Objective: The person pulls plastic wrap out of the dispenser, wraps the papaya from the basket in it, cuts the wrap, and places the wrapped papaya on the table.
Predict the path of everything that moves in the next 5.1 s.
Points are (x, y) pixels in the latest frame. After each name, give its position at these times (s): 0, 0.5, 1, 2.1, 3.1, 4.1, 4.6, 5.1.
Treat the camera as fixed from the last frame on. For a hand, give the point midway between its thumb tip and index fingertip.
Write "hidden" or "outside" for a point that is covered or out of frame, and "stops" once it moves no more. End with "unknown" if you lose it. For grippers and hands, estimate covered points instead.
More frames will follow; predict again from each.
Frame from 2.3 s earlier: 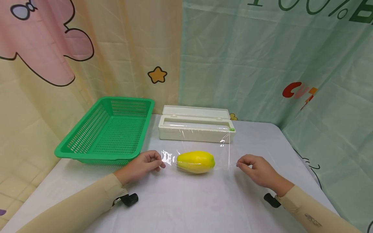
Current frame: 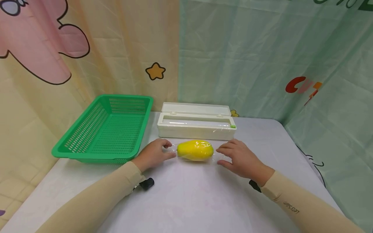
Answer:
yellow papaya: (195, 150) (196, 149) (195, 148) (194, 147) (195, 146) (196, 141) (196, 138) (195, 138)
clear plastic wrap sheet: (196, 145) (196, 144) (196, 142) (195, 142) (196, 142) (196, 137) stops
left hand: (172, 152) (174, 154) (173, 153) (177, 148) (177, 148) (180, 143) (178, 137) (182, 138)
right hand: (219, 155) (214, 155) (213, 155) (211, 152) (212, 149) (208, 142) (207, 138) (207, 137)

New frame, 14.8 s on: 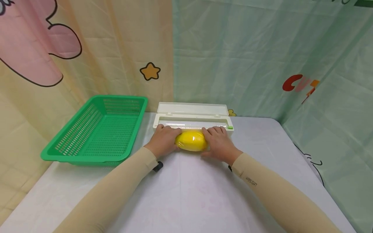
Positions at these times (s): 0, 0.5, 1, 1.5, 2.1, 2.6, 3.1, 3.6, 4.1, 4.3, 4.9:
left hand: (179, 142) (180, 142) (180, 144) (180, 144) (178, 143) (177, 143) (179, 142) (181, 134) (185, 129) (186, 127) unknown
right hand: (200, 143) (201, 143) (200, 143) (201, 142) (201, 142) (202, 144) (203, 144) (215, 130) (225, 124) stops

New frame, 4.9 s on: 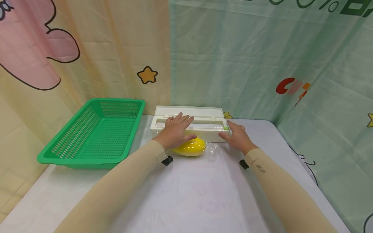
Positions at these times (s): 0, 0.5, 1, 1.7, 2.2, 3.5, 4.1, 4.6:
small green slide cutter: (226, 127) (226, 127) (226, 127) (226, 127) (226, 129) (222, 128) (214, 129) (208, 128)

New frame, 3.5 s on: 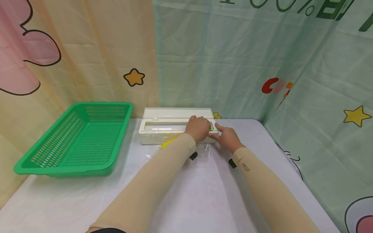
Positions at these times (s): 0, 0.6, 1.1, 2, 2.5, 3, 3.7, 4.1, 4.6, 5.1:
small green slide cutter: (211, 129) (203, 130) (197, 129) (184, 130) (181, 129) (171, 130) (155, 130) (148, 130) (146, 130) (143, 130)
left hand: (208, 130) (200, 129) (192, 129) (180, 130) (177, 130) (167, 130) (151, 131) (143, 131) (136, 130) (134, 130)

